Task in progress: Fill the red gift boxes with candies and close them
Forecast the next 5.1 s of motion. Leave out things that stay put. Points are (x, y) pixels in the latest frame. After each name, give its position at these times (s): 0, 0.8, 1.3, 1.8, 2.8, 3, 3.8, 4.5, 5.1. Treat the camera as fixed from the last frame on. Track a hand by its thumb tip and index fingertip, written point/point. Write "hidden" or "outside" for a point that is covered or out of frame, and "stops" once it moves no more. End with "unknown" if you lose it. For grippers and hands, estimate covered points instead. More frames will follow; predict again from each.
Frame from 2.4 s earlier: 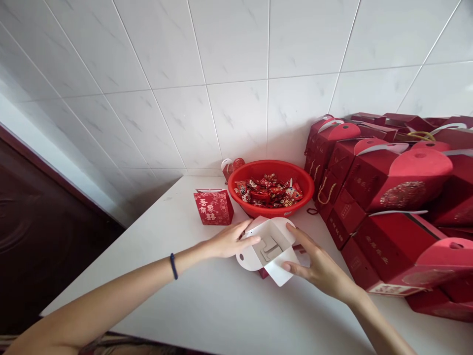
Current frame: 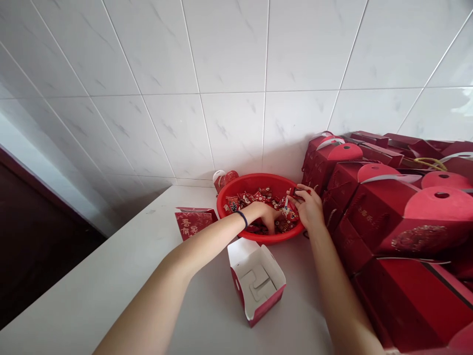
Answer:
red gift box: (257, 284) (257, 284) (257, 284) (257, 284) (257, 284) (257, 284) (257, 284) (257, 284) (261, 293)
handful of wrapped candies: (293, 196) (293, 192) (292, 193) (292, 195) (299, 194) (298, 194) (292, 195) (270, 226) (255, 285)
left hand: (276, 231)/(283, 223) (270, 203)/(277, 194) (277, 186)/(278, 195) (276, 196)/(283, 190) (273, 213)/(282, 203) (270, 211)/(277, 207) (269, 203)/(265, 206) (257, 255)/(253, 256) (233, 284)/(245, 262)
right hand: (295, 190)/(299, 187) (291, 190)/(292, 185) (291, 191)/(294, 187) (290, 189)/(294, 188) (303, 181)/(303, 187) (302, 180)/(302, 186) (292, 181)/(292, 190) (266, 220)/(268, 228) (245, 270)/(245, 273)

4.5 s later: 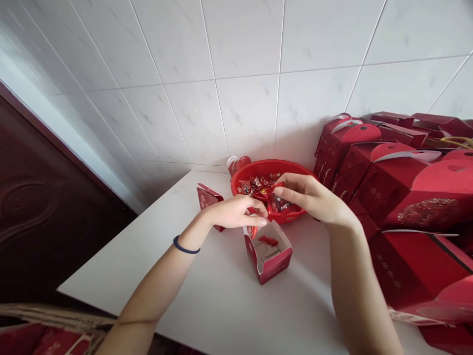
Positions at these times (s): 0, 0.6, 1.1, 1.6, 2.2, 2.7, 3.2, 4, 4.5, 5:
red gift box: (269, 251) (269, 258) (268, 255) (270, 255) (274, 256) (277, 264) (277, 266) (292, 270) (430, 285) outside
handful of wrapped candies: (279, 199) (264, 249) (265, 255) (265, 255) (265, 255) hidden hidden hidden hidden hidden
left hand: (266, 222)/(263, 223) (245, 244)/(256, 230) (241, 256)/(261, 229) (239, 265)/(266, 235) (239, 273)/(269, 237) (251, 307)/(283, 278) (271, 264)/(279, 244) (293, 273)/(283, 269) (276, 302)/(285, 272) (279, 308)/(289, 283)
right hand: (274, 188)/(276, 197) (255, 232)/(255, 235) (280, 268)/(272, 241) (285, 255)/(281, 240) (289, 259)/(288, 239) (288, 254)/(289, 231) (289, 259)/(280, 247) (277, 281)/(288, 252) unknown

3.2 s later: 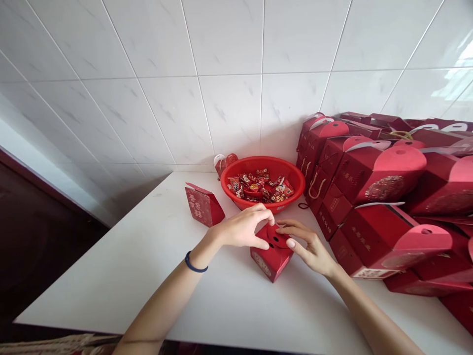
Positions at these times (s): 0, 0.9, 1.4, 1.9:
red gift box: (272, 252) (286, 254) (392, 244) outside
left hand: (268, 248)/(274, 230) (288, 253)/(279, 252) (280, 272)/(283, 250) (282, 278)/(288, 259)
right hand: (285, 241)/(275, 232) (275, 263)/(282, 237) unknown

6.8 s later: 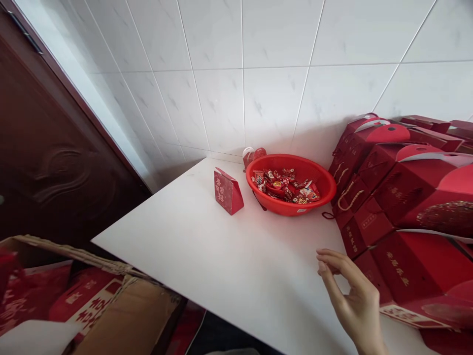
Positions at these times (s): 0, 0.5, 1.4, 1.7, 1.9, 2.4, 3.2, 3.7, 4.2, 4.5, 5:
red gift box with cord handles: hidden (202, 216) (255, 228) (261, 229) (270, 232) (276, 237) (271, 247) (274, 238) stops
right hand: (322, 264)/(318, 262) (319, 263)/(314, 262) (272, 248)/(266, 232) (271, 227)/(266, 222) (278, 220)/(271, 215) (288, 242)/(291, 227) (276, 278)/(283, 223) (283, 253)/(291, 215) (297, 189)/(293, 186) (280, 191)/(281, 189) (290, 174)/(295, 175)

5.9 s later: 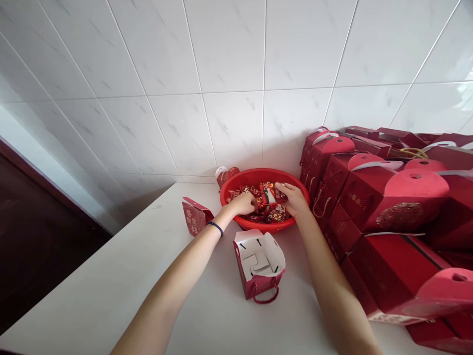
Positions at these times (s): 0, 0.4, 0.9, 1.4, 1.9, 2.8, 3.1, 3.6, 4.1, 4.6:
handful of candy packets: (269, 193) (276, 189) (277, 190) (275, 190) (274, 191) (273, 191) (274, 191) (276, 189) (278, 186) (274, 201)
left hand: (250, 208)/(256, 210) (247, 221)/(256, 217) (249, 223)/(253, 221) (257, 198)/(261, 193) (254, 201)/(263, 194) (259, 206)/(265, 196) (258, 192)/(259, 184) (265, 188)/(272, 181) (256, 200)/(256, 204) (246, 241)/(249, 241)
right hand: (273, 183)/(276, 186) (280, 178)/(285, 184) (281, 180)/(282, 181) (282, 183)/(283, 181) (280, 185)/(282, 180) (276, 188)/(281, 181) (275, 186)/(280, 184) (277, 184)/(282, 182) (280, 180)/(284, 180) (271, 196)/(274, 188)

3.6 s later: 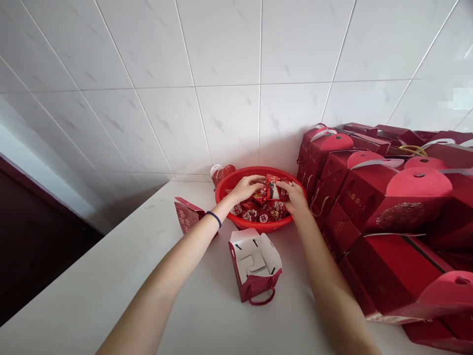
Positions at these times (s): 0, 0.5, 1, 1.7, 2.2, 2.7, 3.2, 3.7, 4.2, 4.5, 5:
red gift box with cord handles: (255, 266) (255, 266) (255, 266) (253, 277) (254, 277) (253, 275) (257, 280) (255, 281) (256, 281) (257, 275) (258, 272)
handful of candy packets: (273, 188) (275, 185) (271, 202) (241, 255) (242, 276) (240, 282) hidden hidden hidden hidden hidden
left hand: (261, 187)/(268, 180) (252, 199)/(252, 204) (241, 244)/(245, 244) (223, 271)/(238, 251) (223, 273)/(237, 251) (223, 277)/(239, 242) (231, 311)/(249, 277) (244, 288)/(247, 256) (251, 290)/(251, 259) (258, 288)/(247, 254) (260, 284)/(258, 244)
right hand: (274, 183)/(279, 181) (277, 179)/(282, 179) (268, 197)/(271, 188) (238, 250)/(234, 253) (230, 261)/(227, 259) (264, 317)/(253, 272) (264, 275)/(269, 242) (266, 286)/(260, 265) (270, 270)/(269, 249) (274, 261)/(273, 273) (282, 270)/(285, 279)

